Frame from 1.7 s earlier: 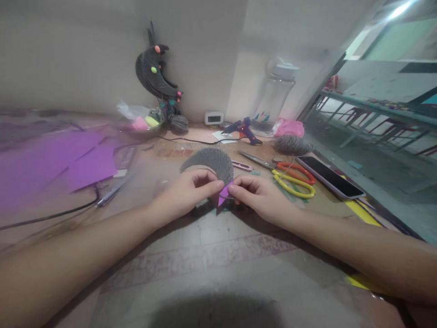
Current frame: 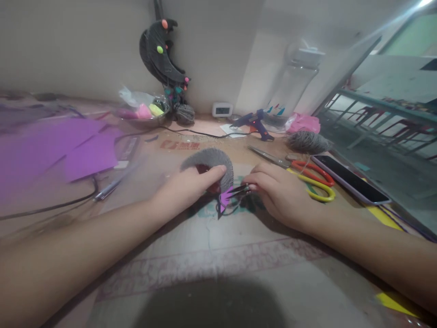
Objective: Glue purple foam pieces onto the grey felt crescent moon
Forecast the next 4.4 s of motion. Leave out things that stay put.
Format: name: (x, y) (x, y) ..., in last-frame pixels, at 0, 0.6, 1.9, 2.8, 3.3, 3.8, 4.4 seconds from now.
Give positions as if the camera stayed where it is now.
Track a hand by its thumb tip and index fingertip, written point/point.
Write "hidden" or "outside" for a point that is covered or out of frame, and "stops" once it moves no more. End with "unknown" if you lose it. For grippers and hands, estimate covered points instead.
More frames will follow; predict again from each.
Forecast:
small pink thread snips: (240, 190) (238, 189) (239, 191) (248, 178) (247, 185) (244, 189) (243, 191)
left hand: (226, 166)/(212, 191) (226, 170)/(216, 194) (226, 171)/(216, 196) (232, 168)/(221, 187) (229, 168)/(222, 184) (230, 169)/(221, 189) (234, 171)/(221, 193)
right hand: (250, 186)/(241, 186) (242, 193)/(240, 187) (244, 194)/(241, 188) (250, 181)/(245, 176) (249, 187)/(246, 184) (247, 189)/(245, 185) (245, 192)/(242, 188)

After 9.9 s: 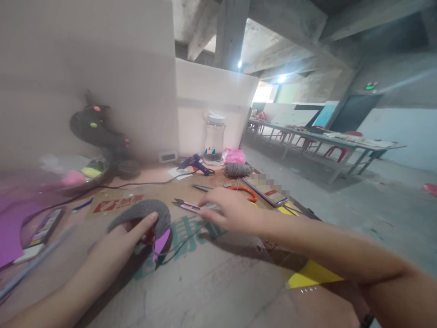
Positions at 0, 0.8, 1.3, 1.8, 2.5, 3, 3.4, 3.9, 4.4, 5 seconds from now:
small pink thread snips: (188, 206) (183, 206) (180, 206) (187, 207) (184, 209) (177, 212) stops
blue hot glue gun: (195, 164) (195, 164) (195, 164) (195, 164) (195, 164) (195, 164) (194, 161) (207, 166) (202, 221) (202, 225)
left hand: (157, 213)/(149, 236) (160, 212)/(158, 235) (156, 212)/(152, 228) (158, 211)/(149, 233) (159, 209)/(154, 228) (158, 210)/(155, 228) (158, 210)/(157, 226) (158, 209)/(157, 223) unknown
right hand: (200, 212)/(200, 208) (169, 217)/(177, 224) (183, 199)/(183, 203) (188, 202)/(188, 197) (192, 200)/(191, 198) (206, 169)/(208, 160) (197, 169)/(198, 162) (198, 178)/(198, 179) (194, 237)/(202, 231) (193, 239)/(203, 234)

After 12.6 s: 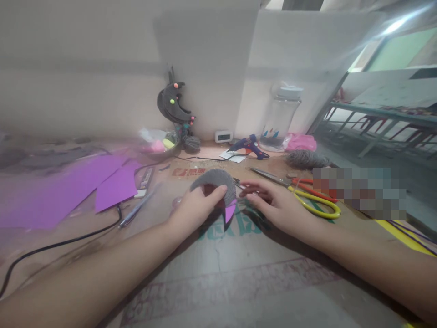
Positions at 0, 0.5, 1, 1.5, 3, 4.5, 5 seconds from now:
grey yarn-wrapped crescent moon with purple tip: (221, 179) (222, 180) (222, 181) (226, 183) (238, 183) hidden (224, 180)
right hand: (248, 195)/(241, 188) (240, 210)/(247, 199) (242, 206)/(243, 206) (241, 203)/(244, 208) (247, 190)/(254, 203) (249, 187)/(246, 186) (255, 180)/(252, 181)

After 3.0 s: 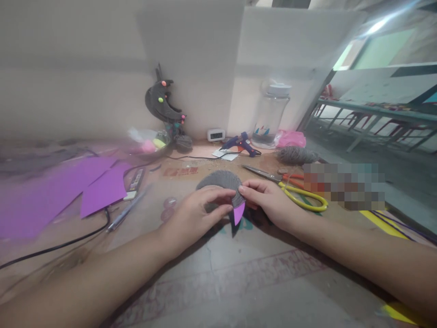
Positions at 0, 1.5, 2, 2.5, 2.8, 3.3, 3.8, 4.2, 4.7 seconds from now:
grey yarn-wrapped crescent moon with purple tip: (228, 181) hidden (214, 178) (213, 179) (214, 180) (213, 180) (213, 179) (215, 180) (217, 181)
small pink thread snips: hidden (237, 185) (241, 179) (236, 207) (237, 204) (237, 203) (238, 183) stops
right hand: (236, 187)/(244, 200) (240, 185)/(237, 184) (246, 178)/(244, 178) (248, 208)/(240, 208) (245, 204)/(241, 204) (245, 203)/(241, 205) (245, 184)/(239, 169) (231, 211)/(221, 186) (227, 217)/(216, 193)

